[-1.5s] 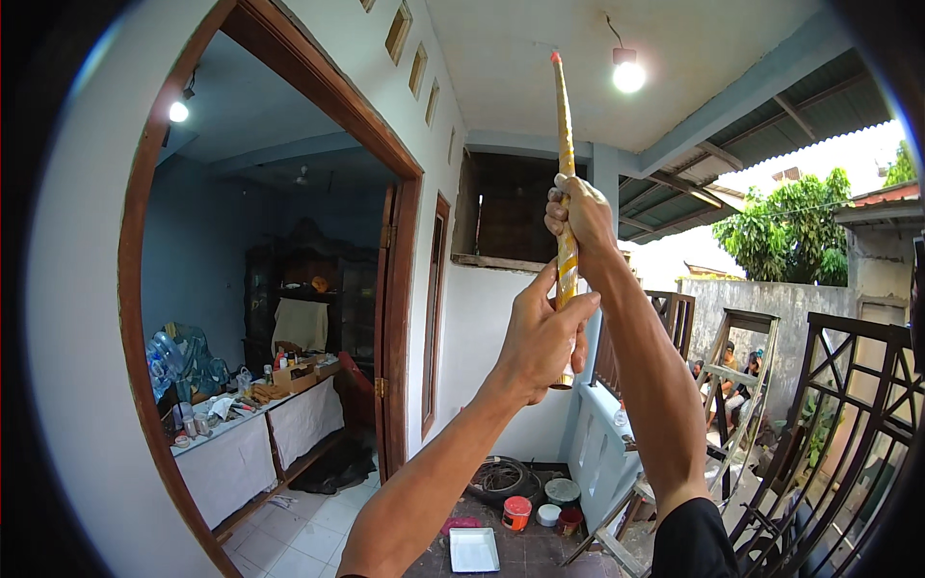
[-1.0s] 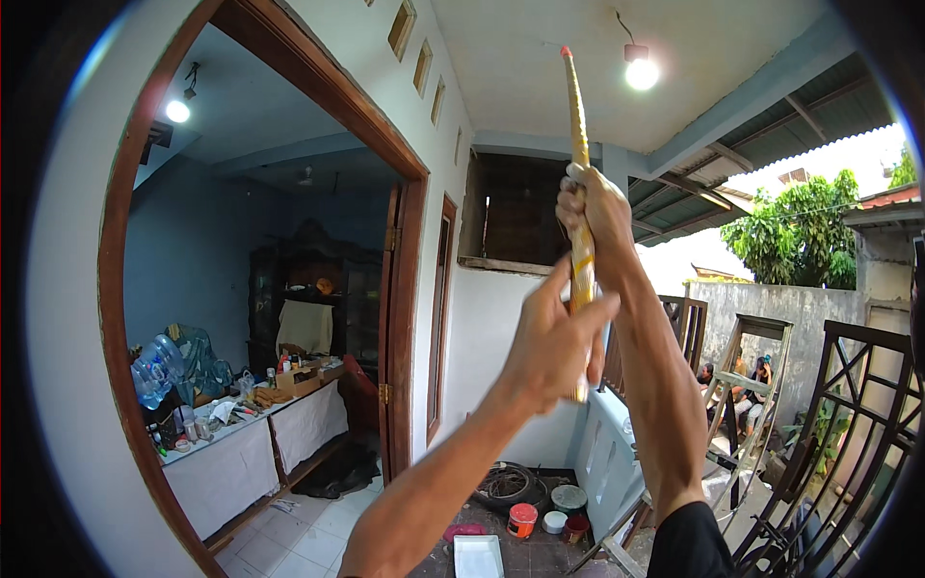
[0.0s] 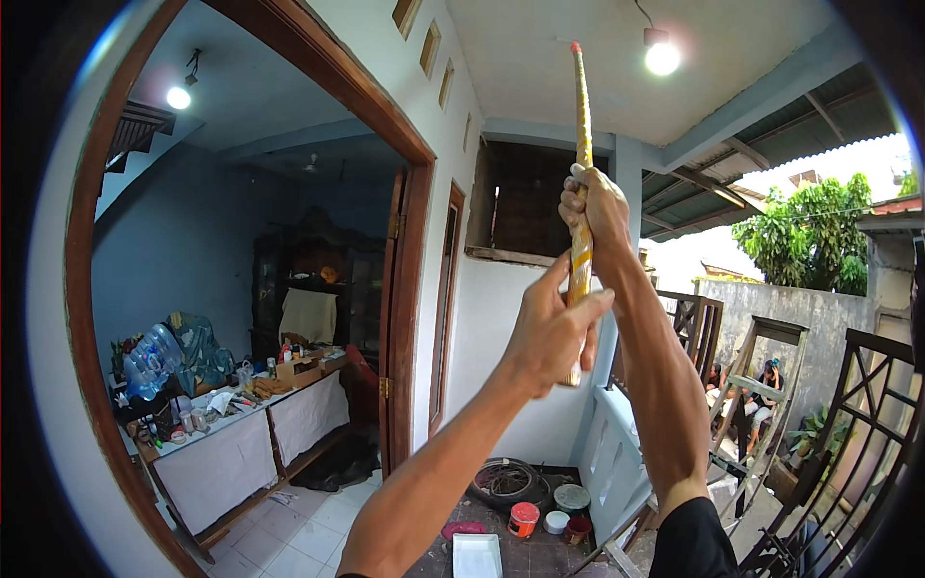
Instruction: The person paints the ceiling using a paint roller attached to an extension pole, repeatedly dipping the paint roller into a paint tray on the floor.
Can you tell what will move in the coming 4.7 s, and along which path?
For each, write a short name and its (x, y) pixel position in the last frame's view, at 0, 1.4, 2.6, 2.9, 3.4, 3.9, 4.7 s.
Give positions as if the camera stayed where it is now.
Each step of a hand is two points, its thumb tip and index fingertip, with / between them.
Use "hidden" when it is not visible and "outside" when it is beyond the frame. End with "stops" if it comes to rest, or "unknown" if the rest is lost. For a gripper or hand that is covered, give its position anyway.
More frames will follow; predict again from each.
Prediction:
paint roller on yellow extension pole: (584, 155) (681, 80) (747, 116) (687, 157) hidden hidden (668, 168)
left hand: (613, 297)/(605, 273) (762, 483)/(698, 342) (767, 552)/(718, 410) (728, 418)/(682, 333) unknown
right hand: (581, 166)/(581, 178) (675, 128)/(665, 151) (739, 171)/(731, 206) (680, 190)/(676, 208) (909, 257)/(888, 293) unknown

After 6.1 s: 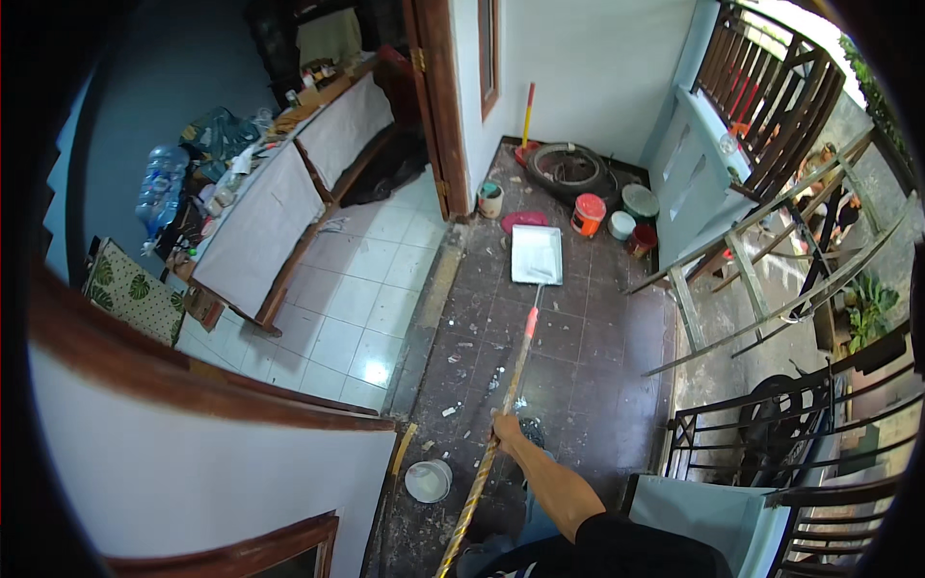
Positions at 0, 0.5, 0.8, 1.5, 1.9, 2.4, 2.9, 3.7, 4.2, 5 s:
paint roller on yellow extension pole: (507, 403) (534, 328) (528, 311) (529, 356) (537, 345) (530, 382) (533, 373) (520, 347) (532, 387) (530, 282)
left hand: outside (532, 516)/(513, 518) (539, 480)/(520, 502) (511, 538)/(504, 543) (517, 558)/(521, 565) outside outside (520, 552)/(509, 552) outside (410, 399)/(398, 382)
right hand: (492, 409)/(490, 418) (524, 345)/(524, 356) (523, 331)/(524, 341) (522, 370)/(524, 380) (527, 359)/(529, 369) (523, 402)/(525, 413) (525, 383)/(527, 393) (519, 361)/(521, 372) (527, 400)/(531, 411) (468, 353)/(462, 349)

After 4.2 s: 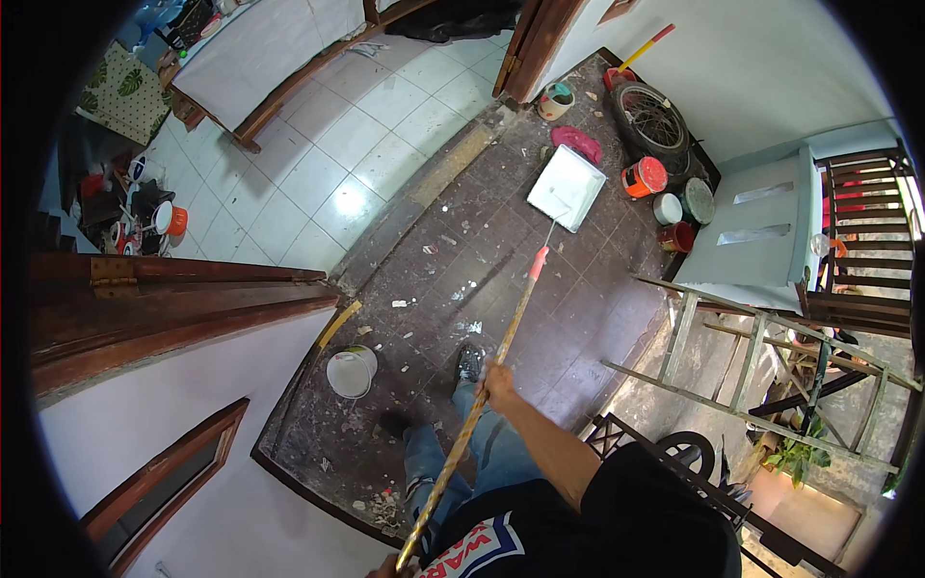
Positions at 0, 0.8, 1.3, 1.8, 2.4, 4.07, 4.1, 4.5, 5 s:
paint roller on yellow extension pole: (502, 353) (575, 281) hidden hidden hidden hidden hidden hidden hidden
left hand: (410, 566)/(406, 556) (363, 314)/(357, 288) (401, 482)/(426, 440) unknown
right hand: (489, 353)/(487, 365) (454, 376)/(449, 347) unknown

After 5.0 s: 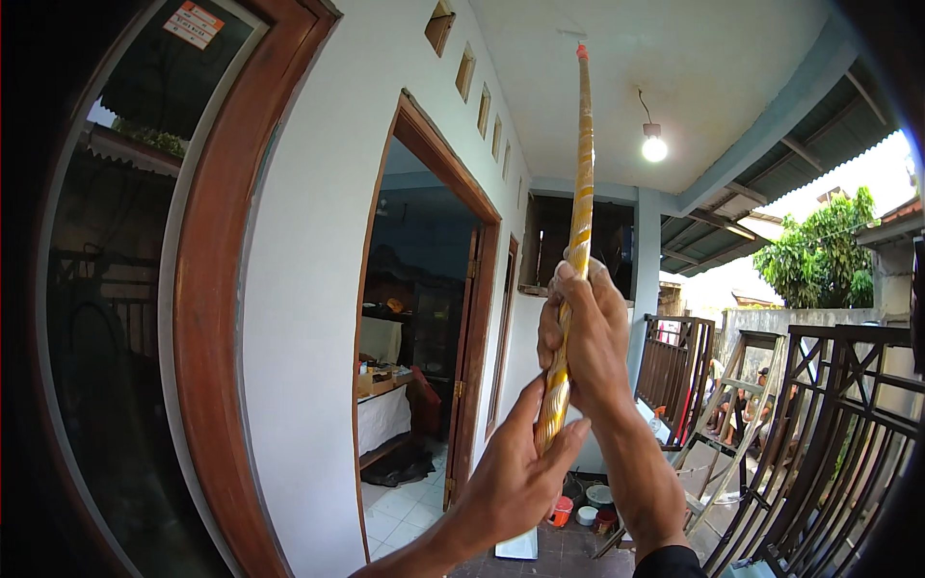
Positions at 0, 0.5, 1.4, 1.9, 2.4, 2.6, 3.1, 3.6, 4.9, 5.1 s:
paint roller on yellow extension pole: (581, 231) (573, 228) (589, 238) (595, 261) (552, 267) (541, 252) (536, 223) (532, 215) (522, 223) (525, 215)
left hand: (592, 419)/(571, 379) (579, 321)/(571, 316) (595, 325)/(589, 318) (585, 438)/(569, 403) (548, 380)/(547, 372) (541, 335)/(539, 335) (542, 275)/(537, 279) (542, 302)/(538, 299) (525, 295)/(520, 291) (527, 278)/(520, 276)
right hand: (569, 262)/(568, 279) (561, 242)/(561, 252) (577, 248)/(576, 256) (583, 302)/(574, 320) (539, 285)/(536, 302) (529, 262)/(528, 275) (527, 225)/(527, 235) (528, 220)/(530, 232) (515, 228)/(514, 237) (516, 219)/(516, 229)

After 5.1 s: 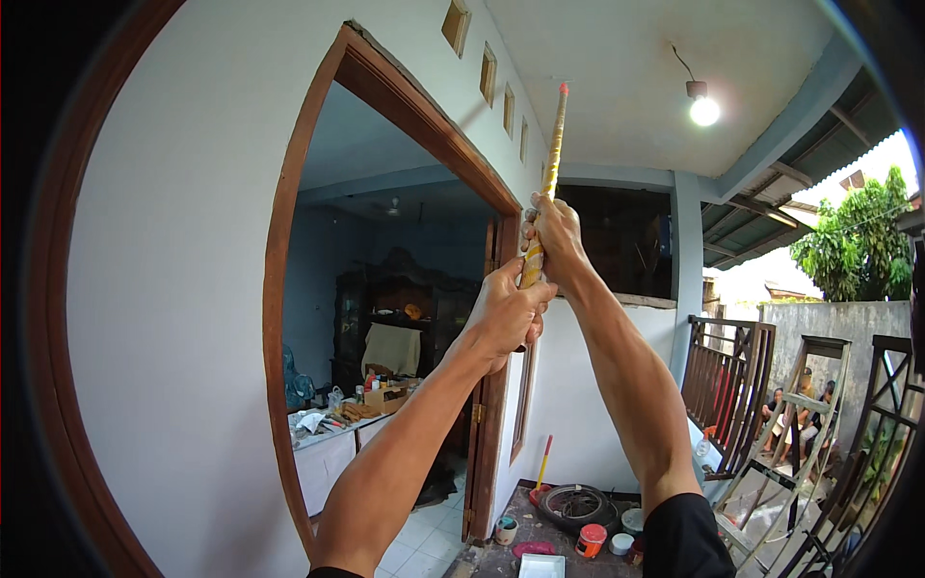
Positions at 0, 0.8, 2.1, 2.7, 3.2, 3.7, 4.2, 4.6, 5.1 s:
paint roller on yellow extension pole: (549, 184) (222, 60) (506, 195) (321, 159) (411, 171) (428, 230) (529, 260) (562, 443) (606, 568)
right hand: (535, 194)/(536, 210) (253, 157)/(279, 266) (502, 205)/(503, 219) (323, 210)/(347, 253) (402, 207)/(416, 233) (401, 307)/(420, 328) (512, 270)/(513, 287) (542, 462)/(538, 472) outside

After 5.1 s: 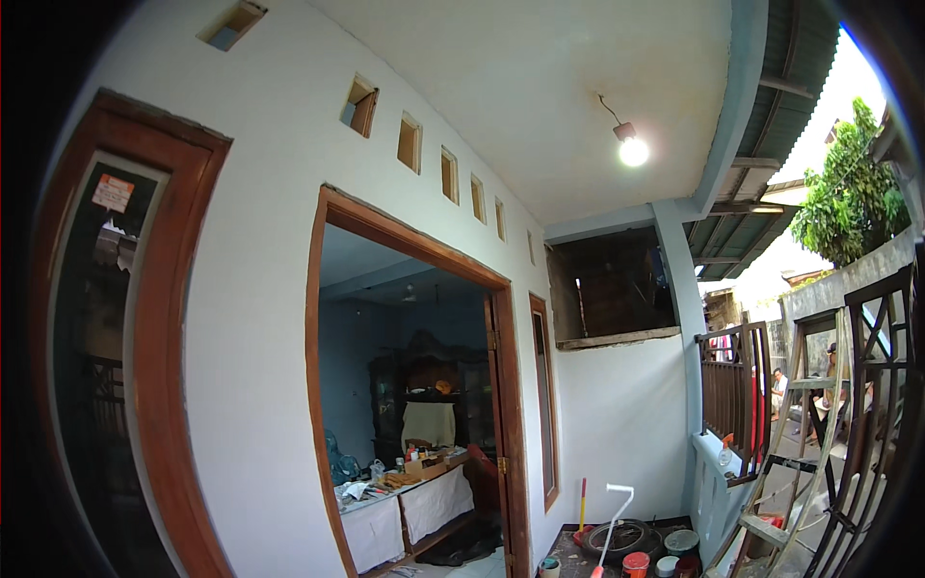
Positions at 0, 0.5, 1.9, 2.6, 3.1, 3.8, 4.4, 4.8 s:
paint roller on yellow extension pole: (597, 571) outside outside outside outside outside outside outside
left hand: outside/(452, 577) outside unknown

